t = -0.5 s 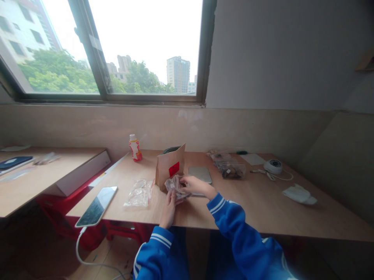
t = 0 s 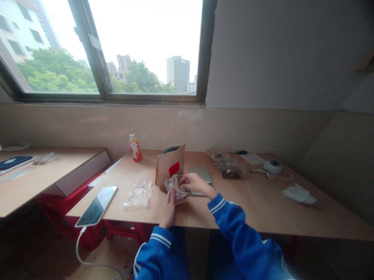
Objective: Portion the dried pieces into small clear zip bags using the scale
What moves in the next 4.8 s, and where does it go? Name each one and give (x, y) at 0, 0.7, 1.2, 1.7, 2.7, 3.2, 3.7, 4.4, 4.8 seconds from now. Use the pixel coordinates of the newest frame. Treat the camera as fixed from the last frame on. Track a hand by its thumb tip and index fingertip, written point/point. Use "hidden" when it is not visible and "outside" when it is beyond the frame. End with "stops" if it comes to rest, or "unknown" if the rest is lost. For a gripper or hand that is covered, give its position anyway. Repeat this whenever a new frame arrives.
pinch of dried brown pieces: hidden hidden hidden hidden hidden hidden (182, 147) (175, 148) hidden
right hand: (183, 187)/(180, 185) (172, 148)/(171, 146) (182, 161)/(176, 164) (178, 187)/(172, 183) (181, 193)/(179, 191) (184, 188)/(182, 186) (185, 152)/(184, 148) (181, 152)/(176, 149) (189, 189)/(188, 187)

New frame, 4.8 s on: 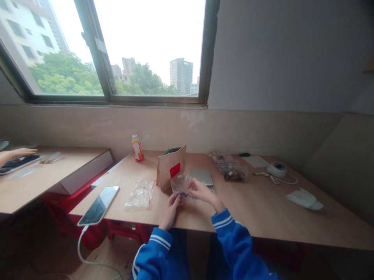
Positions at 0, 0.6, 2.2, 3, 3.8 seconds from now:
clear zip bag: (182, 185) (186, 187) (190, 189) (169, 198) (140, 190)
left hand: (180, 195)/(183, 192) (181, 196)/(183, 192) (184, 199)/(185, 197) (161, 191)/(160, 192) (146, 193)/(147, 186)
right hand: (189, 191)/(188, 189) (186, 192)/(185, 192) (195, 187)/(196, 187) (186, 209)/(185, 201) (221, 181)/(223, 176)

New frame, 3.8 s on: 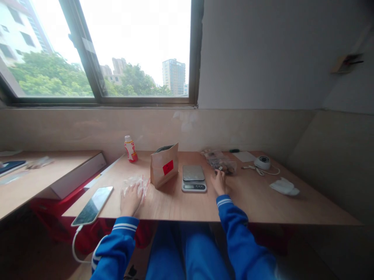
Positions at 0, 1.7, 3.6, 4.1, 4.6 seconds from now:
clear zip bag: (223, 166) (176, 196) (169, 184) stops
pinch of dried brown pieces: hidden hidden hidden (171, 174) (166, 145)
left hand: (140, 191)/(141, 186) (179, 194)/(176, 199) (175, 188)/(165, 179) (174, 189)/(169, 182) (173, 189)/(169, 183)
right hand: (212, 176)/(214, 171) (178, 197)/(179, 198) (166, 187)/(164, 185) (173, 176)/(169, 175) (166, 144)/(166, 141)

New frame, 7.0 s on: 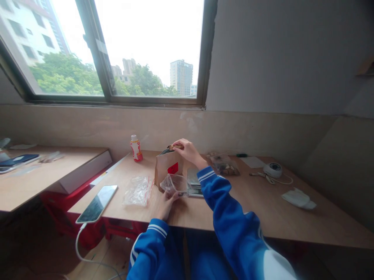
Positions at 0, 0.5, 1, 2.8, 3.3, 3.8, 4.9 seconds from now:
pinch of dried brown pieces: hidden hidden hidden hidden hidden (177, 188) (182, 152)
right hand: (174, 148)/(173, 147) (174, 151)/(168, 153) (170, 150)/(173, 147) (183, 178)/(178, 181) (178, 183)/(174, 172) (179, 189)/(176, 187) (186, 150)/(184, 151)

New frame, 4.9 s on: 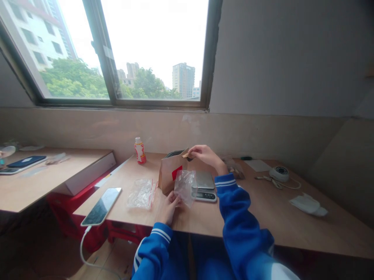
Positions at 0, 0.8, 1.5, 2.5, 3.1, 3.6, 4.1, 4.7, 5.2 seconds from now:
clear zip bag: (185, 187) (186, 189) (185, 189) (185, 205) (196, 208) (140, 192) (142, 194) stops
clear zip bag with dried pieces: hidden hidden hidden (233, 172) (233, 172) (231, 171) (229, 168) (215, 212) (199, 197)
pinch of dried brown pieces: (186, 155) (175, 152) hidden hidden hidden hidden hidden hidden hidden
left hand: (181, 196)/(182, 195) (181, 195)/(182, 197) (181, 195)/(182, 194) (176, 188)/(175, 190) (186, 194)/(185, 201) (129, 186)/(132, 188) (148, 193)/(149, 190) (205, 207)/(203, 211) (201, 205)/(198, 210)
right hand: (191, 153)/(189, 154) (182, 150)/(176, 150) (190, 173)/(192, 172) (194, 182)/(189, 186) (206, 183)/(200, 187) (225, 177)/(228, 171) (238, 178)/(237, 174) (223, 194)/(221, 190) (200, 200)/(199, 200)

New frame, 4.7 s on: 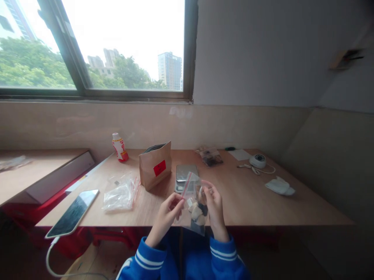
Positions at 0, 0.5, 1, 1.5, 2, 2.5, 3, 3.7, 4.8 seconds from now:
clear zip bag with dried pieces: (194, 205) (178, 192) (173, 198) (171, 199) (173, 182) (166, 183) (165, 183) (163, 184) (166, 183)
left hand: (185, 201)/(185, 204) (182, 199)/(179, 204) (182, 205)/(184, 205) (179, 204)/(180, 210) (164, 194)/(164, 187) (167, 189)/(165, 183) (165, 189)/(167, 184) (165, 190)/(164, 184) (161, 191)/(162, 187)
right hand: (204, 185)/(203, 182) (180, 194)/(181, 194) (181, 200)/(178, 201) (182, 196)/(180, 199) (181, 168)/(180, 171) (170, 178)/(165, 179) (164, 186)/(160, 182) (162, 184)/(158, 180) (157, 146)/(155, 145)

